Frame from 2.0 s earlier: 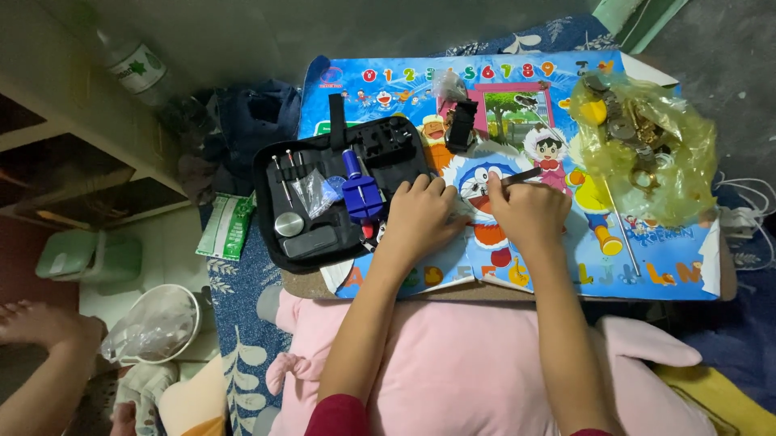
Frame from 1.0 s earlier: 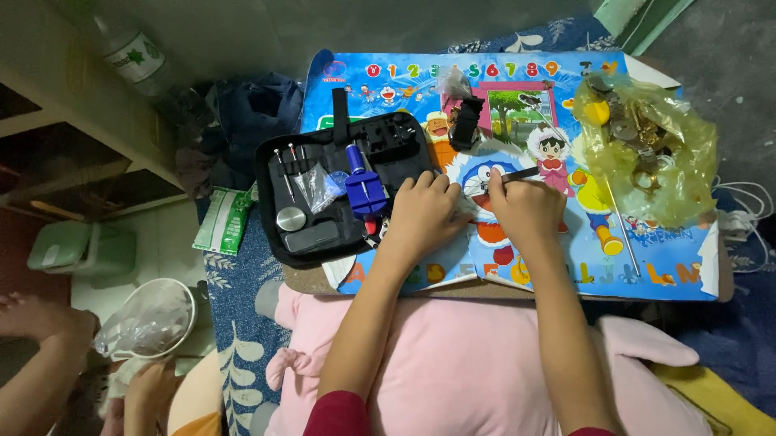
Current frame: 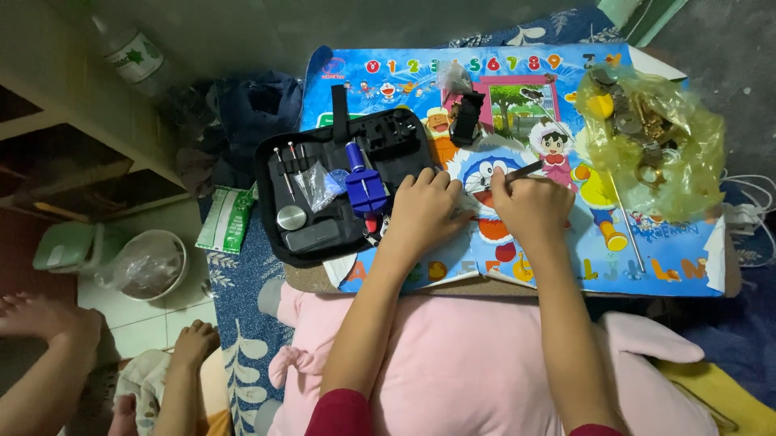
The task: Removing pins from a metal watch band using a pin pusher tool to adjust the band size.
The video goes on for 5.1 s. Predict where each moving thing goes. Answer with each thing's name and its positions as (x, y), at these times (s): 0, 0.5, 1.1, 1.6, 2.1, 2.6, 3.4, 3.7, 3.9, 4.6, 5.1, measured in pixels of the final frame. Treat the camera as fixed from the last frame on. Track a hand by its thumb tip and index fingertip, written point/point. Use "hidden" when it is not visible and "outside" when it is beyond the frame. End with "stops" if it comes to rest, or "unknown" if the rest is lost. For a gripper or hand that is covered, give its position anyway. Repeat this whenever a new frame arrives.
dark metal tweezers: (515, 174) (516, 175) (553, 168) (565, 170) (552, 175) (552, 175) (540, 170) (528, 171) (525, 167) (521, 170) (573, 167)
right hand: (501, 172)/(510, 208) (500, 172)/(509, 206) (528, 166)/(531, 197) (540, 175)/(550, 204) (530, 177)/(543, 202) (530, 175)/(543, 203) (516, 170)/(532, 205) (506, 170)/(522, 204) (504, 167)/(520, 202) (500, 169)/(514, 201) (544, 169)/(554, 204)

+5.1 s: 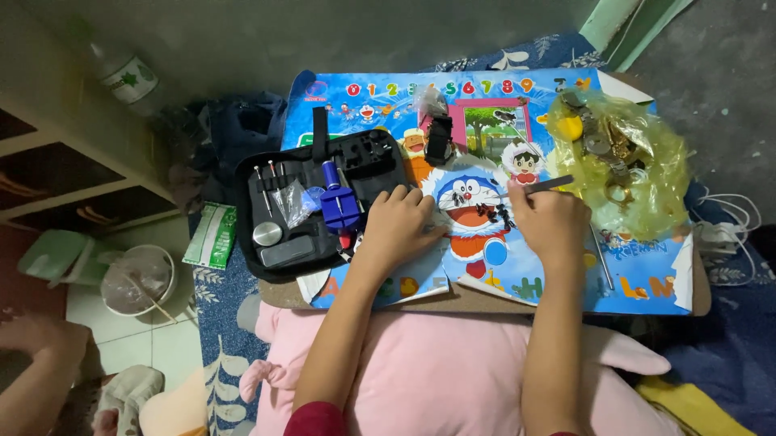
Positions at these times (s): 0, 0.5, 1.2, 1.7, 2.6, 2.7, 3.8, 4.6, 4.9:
dark metal tweezers: (538, 187) (515, 191) (504, 189) (489, 194) (484, 193) (484, 192) (495, 193) (482, 196) (482, 196)
right hand: (511, 189)/(522, 222) (492, 196)/(507, 225) (480, 188)/(493, 222) (468, 192)/(486, 228) (462, 196)/(478, 227) (464, 196)/(480, 227) (473, 193)/(490, 225) (466, 194)/(482, 221) (467, 195)/(482, 219)

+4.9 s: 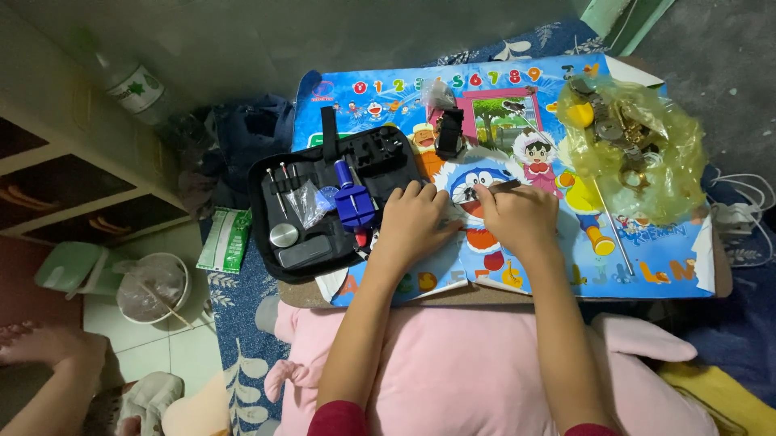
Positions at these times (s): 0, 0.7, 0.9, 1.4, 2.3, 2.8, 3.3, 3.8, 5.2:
dark metal tweezers: (497, 188) (502, 186) (508, 186) (536, 183) (526, 176) (525, 176) (513, 175) (507, 177) (504, 180)
left hand: (460, 224)/(442, 204) (459, 226)/(442, 205) (461, 225)/(441, 205) (461, 224)/(440, 206) (451, 221)/(439, 204) (454, 221)/(439, 204) (454, 232)/(432, 212) (451, 272)/(441, 243) (467, 222)/(468, 210)
right hand: (481, 187)/(497, 211) (483, 188)/(495, 211) (490, 186)/(501, 214) (511, 184)/(528, 219) (503, 183)/(523, 215) (505, 182)/(522, 213) (491, 179)/(512, 212) (486, 182)/(506, 214) (484, 182)/(501, 209)

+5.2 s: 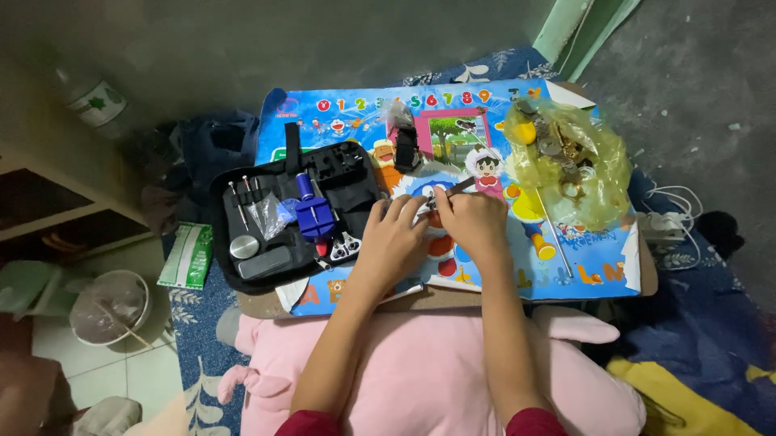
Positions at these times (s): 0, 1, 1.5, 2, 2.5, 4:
dark metal tweezers: (455, 190) (485, 203) (481, 201) (480, 200) (477, 204) (501, 210)
left hand: (423, 231)/(423, 219) (443, 235)/(431, 205) (440, 237)/(431, 210) (436, 235)/(426, 206) (418, 233)/(407, 208) (420, 234)/(413, 210)
right hand: (436, 192)/(453, 217) (470, 208)/(490, 245) (466, 208)/(484, 244) (465, 207)/(479, 239) (461, 211)/(478, 245) (484, 219)/(498, 254)

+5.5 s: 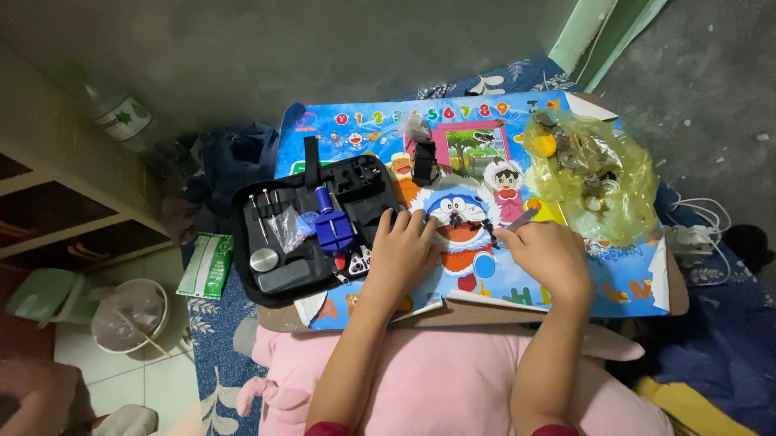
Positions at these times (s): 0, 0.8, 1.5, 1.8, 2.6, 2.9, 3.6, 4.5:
dark metal tweezers: (518, 223) (522, 223) (528, 224) (533, 221) (525, 227) (523, 224) (554, 222) (542, 222)
right hand: (503, 231)/(520, 264) (502, 232)/(518, 266) (509, 230)/(525, 267) (512, 229)/(531, 267) (509, 228)/(525, 269) (504, 228)/(527, 270) (526, 223)/(546, 258) (518, 224)/(531, 245)

